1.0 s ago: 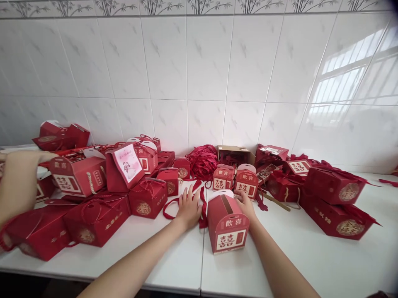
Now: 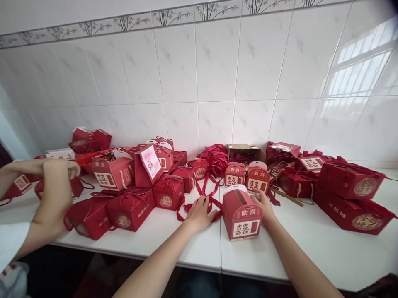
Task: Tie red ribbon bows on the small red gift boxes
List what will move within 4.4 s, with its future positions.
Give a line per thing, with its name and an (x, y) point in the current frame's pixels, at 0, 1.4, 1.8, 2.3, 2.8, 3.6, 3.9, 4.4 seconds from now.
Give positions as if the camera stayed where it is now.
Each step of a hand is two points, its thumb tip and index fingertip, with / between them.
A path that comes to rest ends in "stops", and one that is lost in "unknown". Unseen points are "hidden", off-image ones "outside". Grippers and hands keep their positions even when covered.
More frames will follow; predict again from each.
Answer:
bunch of red ribbons: (201, 203) (202, 204) (194, 240) (187, 243) (192, 232) (117, 291) (158, 275) (217, 151)
left hand: (216, 210)/(209, 198) (220, 196)/(211, 188) (221, 233)/(211, 214) (200, 233)/(192, 225) (203, 219)/(199, 223) (154, 223)/(124, 230) (187, 236)/(168, 231) (211, 191)/(203, 198)

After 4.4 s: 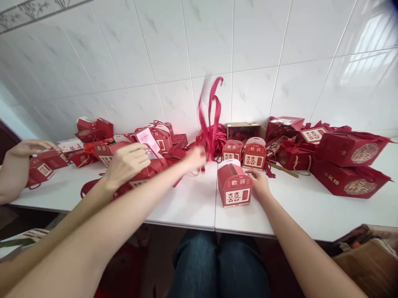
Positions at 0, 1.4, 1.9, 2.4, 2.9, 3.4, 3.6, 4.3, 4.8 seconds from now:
bunch of red ribbons: (209, 128) (196, 183) stops
single red satin ribbon: hidden (183, 180) (214, 222) (251, 293) (254, 265) (284, 294) (294, 273) (268, 238) (255, 229)
left hand: (204, 167)/(197, 173) (191, 179)/(189, 176) (210, 231)/(214, 230) (260, 296)/outside (266, 263)/outside outside unknown
right hand: (248, 176)/(245, 174) (281, 205)/(259, 203) (255, 286)/(232, 252) outside/(241, 284) (262, 262)/(251, 262) (261, 200)/(261, 206) (268, 189)/(267, 191) (252, 173)/(261, 191) (249, 183)/(251, 196)

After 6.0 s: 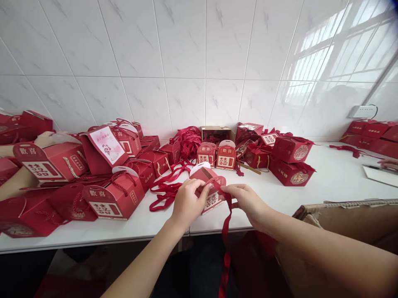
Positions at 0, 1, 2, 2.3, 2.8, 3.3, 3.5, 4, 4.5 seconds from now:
small red gift box with arched flaps: (210, 189) (210, 202) (210, 205) (213, 208) (211, 206) (214, 215) stops
single red satin ribbon: (227, 226) (229, 214) (221, 198) (224, 203) (226, 209) (223, 210) (224, 210) (226, 212) (215, 197)
left hand: (210, 186)/(208, 190) (218, 171)/(216, 176) (219, 189)/(216, 193) (217, 198)/(221, 198) (198, 190)/(191, 176) (200, 195)/(205, 196) (199, 196)/(204, 197) (203, 197)/(206, 194) (203, 196)/(199, 182)
right hand: (221, 187)/(220, 198) (217, 183)/(221, 193) (224, 174)/(223, 185) (224, 173)/(225, 186) (217, 179)/(218, 191) (212, 195)/(216, 207) (213, 197)/(218, 209) (214, 197)/(219, 207) (221, 199)/(223, 206)

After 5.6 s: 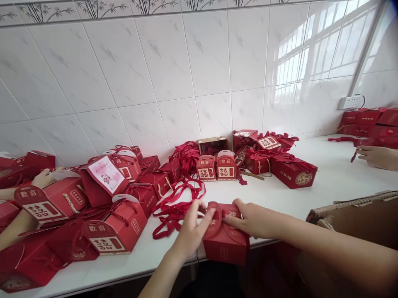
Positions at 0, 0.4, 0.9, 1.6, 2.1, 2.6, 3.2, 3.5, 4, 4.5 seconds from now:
small red gift box with arched flaps: (225, 234) (227, 234) (211, 234) stops
single red satin ribbon: (220, 217) (221, 215) (210, 217) (191, 236) (222, 195) (220, 194) (221, 182) (223, 172) (219, 174) (201, 170)
left hand: (209, 208)/(206, 213) (209, 213)/(206, 228) (188, 224)/(179, 241) (187, 245)/(186, 269) (158, 214)/(163, 212) (165, 177)/(166, 172) (173, 136)/(177, 133) (174, 147)/(178, 145) (178, 140)/(184, 145) (204, 167)/(200, 156)
right hand: (224, 217)/(235, 214) (223, 212)/(227, 211) (226, 214)/(234, 221) (244, 242)/(247, 257) (230, 198)/(221, 186) (221, 170)/(221, 173) (216, 153)/(217, 156) (222, 137)/(221, 144) (216, 139)/(216, 147) (203, 160)/(201, 169)

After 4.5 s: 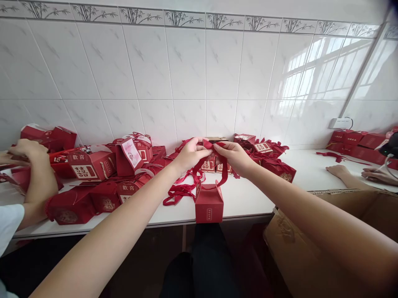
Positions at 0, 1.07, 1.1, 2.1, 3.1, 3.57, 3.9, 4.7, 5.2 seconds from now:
small red gift box with arched flaps: (209, 204) (209, 204) (209, 204) (208, 203) (210, 206) (214, 197) (220, 202) (219, 209) (216, 205)
single red satin ribbon: (211, 151) (208, 160) (208, 160) (211, 189) (209, 191) (213, 182) (216, 184) stops
left hand: (213, 150)/(211, 144) (208, 155)/(209, 150) (208, 155)/(210, 150) (199, 188)/(193, 186) (197, 194)/(198, 200) (212, 184)/(217, 181) (211, 187)/(217, 185) (215, 187)/(221, 194) (208, 186)/(208, 190)
right hand: (214, 144)/(211, 151) (224, 157)/(213, 158) (224, 157)/(213, 158) (219, 182)/(221, 185) (226, 189)/(232, 191) (221, 180)/(218, 187) (219, 184)/(219, 188) (220, 194)/(225, 193) (227, 188)/(231, 189)

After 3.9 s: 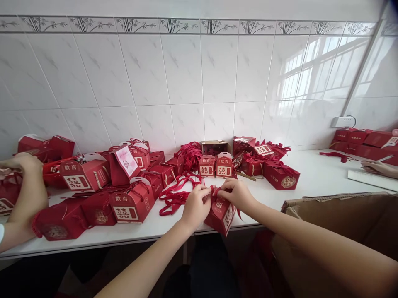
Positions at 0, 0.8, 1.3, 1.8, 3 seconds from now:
small red gift box with arched flaps: (220, 212) (222, 219) (219, 214) (213, 213) (211, 213)
left hand: (209, 195)/(217, 193) (214, 196)/(221, 203) (206, 195)/(206, 199) (207, 195)/(199, 202) (197, 201)/(202, 194)
right hand: (218, 192)/(218, 196) (219, 203)/(224, 201) (227, 196)/(231, 197) (228, 199)/(232, 203) (218, 192)/(217, 191)

